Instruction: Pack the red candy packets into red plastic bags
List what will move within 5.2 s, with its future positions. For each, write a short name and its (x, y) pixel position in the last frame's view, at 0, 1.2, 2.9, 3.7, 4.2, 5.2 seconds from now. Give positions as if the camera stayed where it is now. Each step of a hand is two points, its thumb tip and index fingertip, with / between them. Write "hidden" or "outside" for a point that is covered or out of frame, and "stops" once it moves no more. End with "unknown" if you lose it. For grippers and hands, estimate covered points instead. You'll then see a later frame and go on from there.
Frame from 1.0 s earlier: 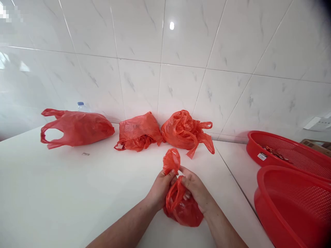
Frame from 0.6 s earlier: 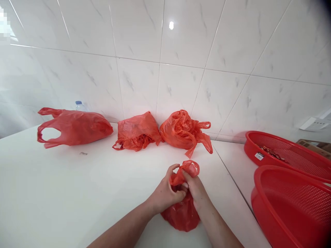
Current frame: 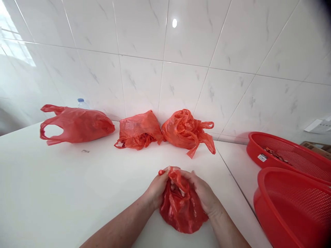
filled red plastic bag: (182, 203) (183, 202) hidden (66, 169) stops
thin red plastic bag: hidden hidden hidden (193, 123) (210, 118) (187, 164)
left hand: (175, 168)/(177, 175) (182, 181)/(189, 177) unknown
right hand: (192, 171)/(177, 174) (183, 178)/(181, 173) (184, 172)/(182, 176) (186, 172)/(184, 176) (190, 168)/(185, 173) (186, 171)/(188, 162)

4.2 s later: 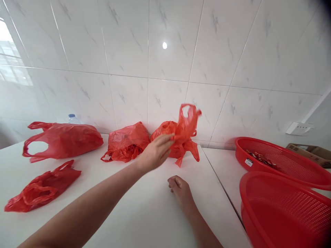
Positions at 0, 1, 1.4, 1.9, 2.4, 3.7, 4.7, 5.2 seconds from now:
thin red plastic bag: (185, 127) (171, 174) (149, 174) (153, 172) (146, 176) (165, 188) (163, 207) (159, 204)
left hand: (168, 148)/(176, 142) (155, 191)/(157, 181) (146, 176)/(150, 175) (136, 169)/(140, 166) (138, 169)/(143, 170) (149, 195)/(152, 187) (137, 232)/(160, 210) (140, 202)/(150, 199)
right hand: (173, 178)/(170, 183) (168, 181)/(172, 172) (166, 184)/(162, 179) (187, 174)/(186, 174) (161, 192)/(164, 170) (190, 175)/(193, 174) (173, 207)/(173, 194) (167, 209)/(161, 195)

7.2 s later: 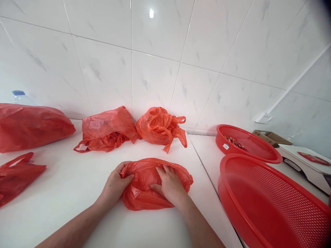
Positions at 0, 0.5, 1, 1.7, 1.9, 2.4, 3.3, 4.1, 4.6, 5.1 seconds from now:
thin red plastic bag: (154, 183) (155, 184) (153, 185) (153, 182) (153, 182) (157, 181) (159, 181) (160, 182) (160, 181) (159, 185)
left hand: (136, 173)/(135, 165) (136, 172)/(135, 165) (137, 169)/(136, 168) (136, 170)/(134, 164) (136, 169)/(133, 164) (136, 170)/(132, 164) (127, 168)/(126, 156) (129, 169)/(127, 158) (135, 178)/(133, 159) (129, 169)/(129, 162)
right hand: (149, 185)/(156, 167) (150, 183)/(156, 167) (150, 186)/(156, 168) (150, 184)/(156, 166) (151, 185)/(157, 166) (152, 180)/(149, 176) (139, 196)/(138, 177) (146, 189)/(151, 169) (148, 187)/(152, 169) (139, 196)/(136, 177)

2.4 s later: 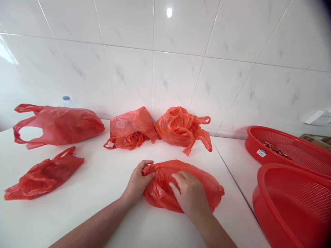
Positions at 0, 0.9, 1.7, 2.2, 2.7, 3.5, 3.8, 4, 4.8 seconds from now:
left hand: (158, 171)/(154, 164) (150, 168)/(148, 156) (152, 169)/(149, 158) (158, 180)/(155, 159) (152, 169)/(151, 162) (148, 166)/(148, 162) (152, 171)/(153, 161) (156, 179)/(156, 160) (148, 170)/(144, 156)
right hand: (174, 183)/(170, 179) (162, 198)/(160, 178) (168, 192)/(172, 170) (169, 189)/(173, 171) (161, 198)/(157, 178) (182, 194)/(180, 187) (179, 184)/(177, 179) (170, 188)/(166, 175) (171, 189)/(173, 171)

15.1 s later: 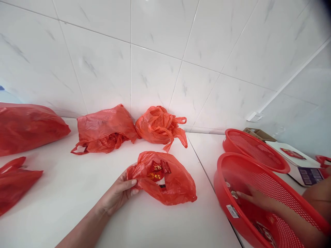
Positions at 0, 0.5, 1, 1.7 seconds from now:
handful of red candy packets: (233, 194) hidden hidden (171, 175)

